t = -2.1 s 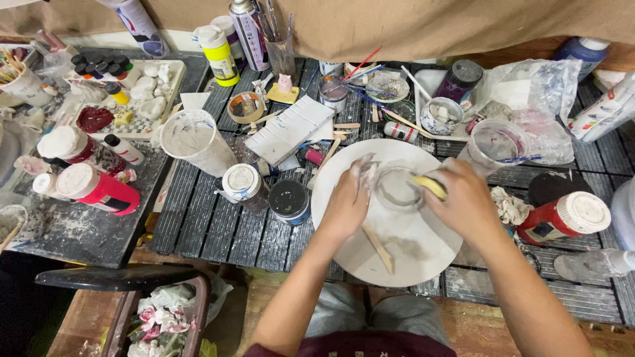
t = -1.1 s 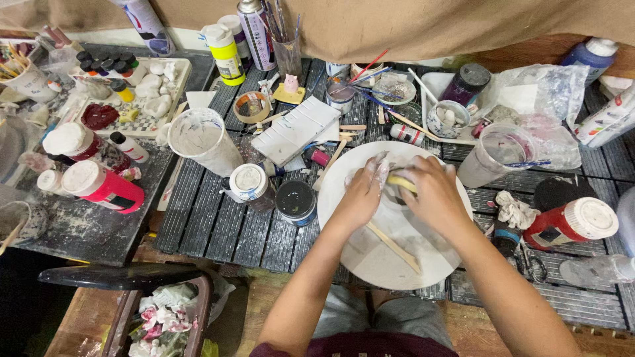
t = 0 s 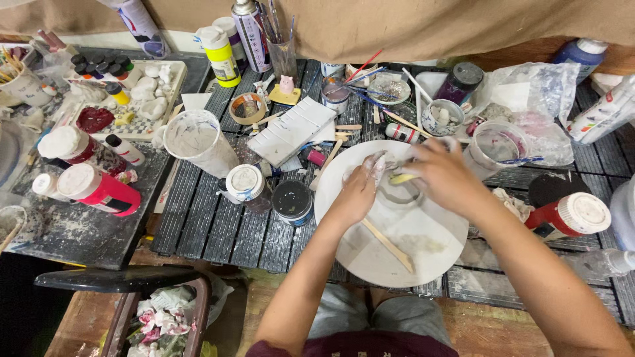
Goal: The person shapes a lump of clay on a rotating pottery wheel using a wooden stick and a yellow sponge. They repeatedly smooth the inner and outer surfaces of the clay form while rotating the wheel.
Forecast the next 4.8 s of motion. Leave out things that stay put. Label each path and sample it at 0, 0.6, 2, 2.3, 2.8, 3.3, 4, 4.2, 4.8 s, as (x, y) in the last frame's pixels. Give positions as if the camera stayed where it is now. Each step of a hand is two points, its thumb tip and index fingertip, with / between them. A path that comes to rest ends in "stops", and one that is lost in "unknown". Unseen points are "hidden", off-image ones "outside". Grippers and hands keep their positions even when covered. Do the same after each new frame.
yellow sponge: (403, 178) (418, 190) (414, 195) (420, 167) (463, 157) (447, 173) (409, 148) (407, 150) (406, 158)
small gray clay bowl: (401, 186) (397, 186) (397, 186) (401, 187) (414, 189) (443, 191) (473, 212) stops
left hand: (378, 168)/(382, 154) (379, 169)/(381, 155) (378, 167)/(383, 154) (377, 168)/(382, 154) (378, 167)/(385, 153) (383, 167)/(386, 147) (373, 177)/(373, 157) (361, 203)/(352, 175) (367, 224)/(347, 192)
right hand: (419, 180)/(402, 174) (426, 199)/(410, 190) (425, 196)/(408, 194) (430, 174)/(415, 167) (453, 167)/(451, 143) (442, 171)/(455, 154) (406, 145)/(411, 125) (408, 147)/(415, 119) (406, 159)/(406, 141)

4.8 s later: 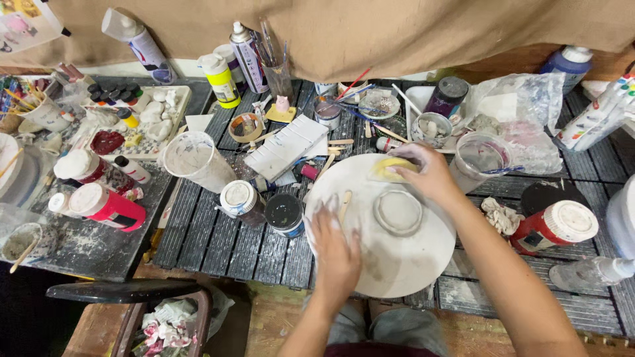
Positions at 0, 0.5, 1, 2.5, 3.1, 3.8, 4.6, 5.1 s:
yellow sponge: (395, 168) (418, 194) (428, 208) (405, 184) stops
wooden modeling stick: (343, 208) (343, 208) (343, 208) (343, 208) (343, 208) (343, 208) (363, 176) (421, 185)
small gray clay bowl: (398, 211) (398, 211) (398, 211) (371, 219) (368, 224) (372, 230) (382, 233) (382, 233)
left hand: (354, 232)/(334, 201) (353, 238)/(358, 211) (334, 222)/(331, 206) (350, 243)/(343, 204) (350, 262)/(341, 223) (353, 250)/(334, 219) (335, 248)/(318, 216) (339, 253)/(334, 227)
right hand: (394, 168)/(394, 151) (445, 226)/(451, 197) (438, 231)/(450, 206) (378, 260)/(407, 210) (371, 270)/(410, 215) (403, 246)/(415, 211) (381, 192)/(384, 174) (426, 200)/(431, 183)

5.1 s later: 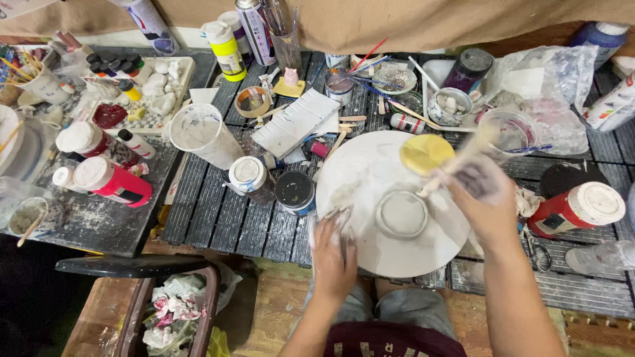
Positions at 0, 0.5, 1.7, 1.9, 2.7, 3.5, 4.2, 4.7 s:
wooden modeling stick: (457, 162) (490, 222) (452, 226) (456, 225) (433, 223) (443, 225) (454, 221) (451, 220)
left hand: (352, 233)/(347, 207) (366, 237)/(371, 212) (368, 228)/(368, 206) (368, 226)/(369, 207) (367, 226)/(367, 199) (367, 227)/(371, 197) (366, 225)/(372, 197) (362, 221)/(369, 193)
right hand: (445, 180)/(451, 162) (487, 223)/(482, 220) (444, 230)/(444, 227) (443, 229)/(441, 224) (424, 229)/(420, 221) (434, 229)/(435, 221) (443, 229)/(442, 221) (441, 229)/(439, 224)

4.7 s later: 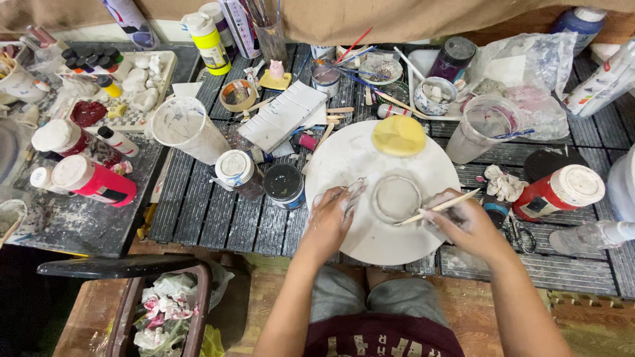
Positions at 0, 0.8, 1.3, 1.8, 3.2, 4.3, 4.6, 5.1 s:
wooden modeling stick: (439, 207) (480, 217) (483, 241) (433, 247) (439, 224) (461, 221) (464, 213) (457, 231)
left hand: (352, 212)/(357, 184) (343, 220)/(343, 195) (346, 221)/(345, 204) (344, 225)/(343, 206) (336, 224)/(342, 202) (335, 210)/(343, 194) (330, 213)/(340, 192) (358, 221)/(363, 201)
right hand: (429, 217)/(427, 213) (483, 222)/(502, 196) (467, 241)/(458, 240) (416, 246)/(416, 239) (427, 226)/(426, 221) (443, 224)/(442, 222) (454, 218)/(453, 212) (440, 229)/(440, 225)

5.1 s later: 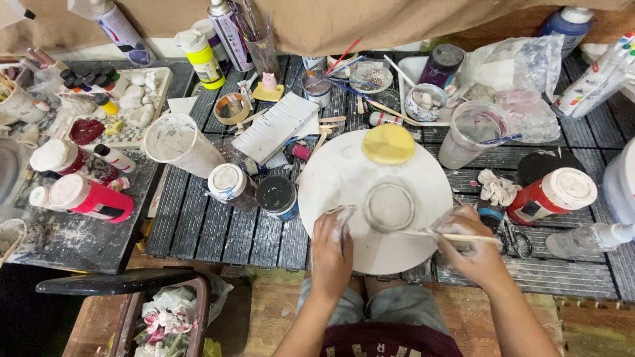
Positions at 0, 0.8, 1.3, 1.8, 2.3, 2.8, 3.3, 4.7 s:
wooden modeling stick: (446, 236) (432, 232) (435, 243) (446, 238) (441, 246) (446, 231) (455, 222) (452, 220)
left hand: (346, 229)/(350, 209) (341, 226)/(346, 207) (345, 231)/(350, 212) (349, 235)/(353, 214) (338, 237)/(336, 217) (331, 217)/(332, 198) (333, 218)/(335, 202) (334, 211)/(339, 194)
right hand: (430, 235)/(430, 231) (422, 238)/(421, 231) (423, 244)/(426, 239) (433, 238)/(434, 234) (425, 244)/(427, 239) (431, 228)/(434, 229) (445, 223)/(446, 218) (444, 224)/(446, 217)

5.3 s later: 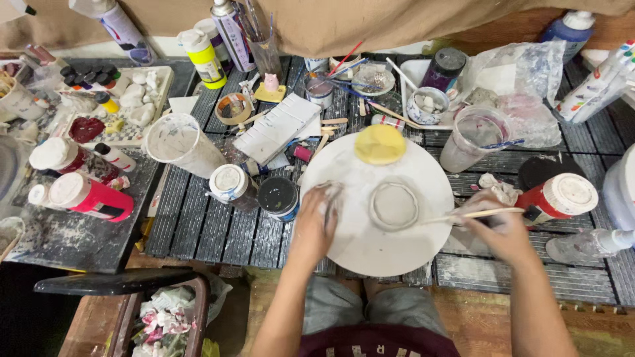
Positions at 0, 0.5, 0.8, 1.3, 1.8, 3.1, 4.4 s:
yellow sponge: (380, 144) (380, 144) (380, 144) (380, 144) (380, 144) (380, 144) (395, 185)
wooden modeling stick: (471, 215) (451, 235) (454, 234) (437, 210) (425, 197) (427, 247) (361, 156)
small gray clay bowl: (394, 205) (389, 212) (389, 214) (383, 219) (376, 215) (363, 214) (354, 210)
left hand: (335, 207)/(338, 185) (372, 244)/(353, 202) (366, 243)/(347, 203) (357, 225)/(352, 183) (355, 201)/(357, 172) (342, 234)/(331, 199) (365, 243)/(343, 186)
right hand: (462, 223)/(459, 217) (446, 229)/(447, 228) (447, 230)/(446, 231) (432, 213)/(431, 206) (423, 202)/(421, 194) (420, 242)/(423, 241) (385, 171)/(388, 150)

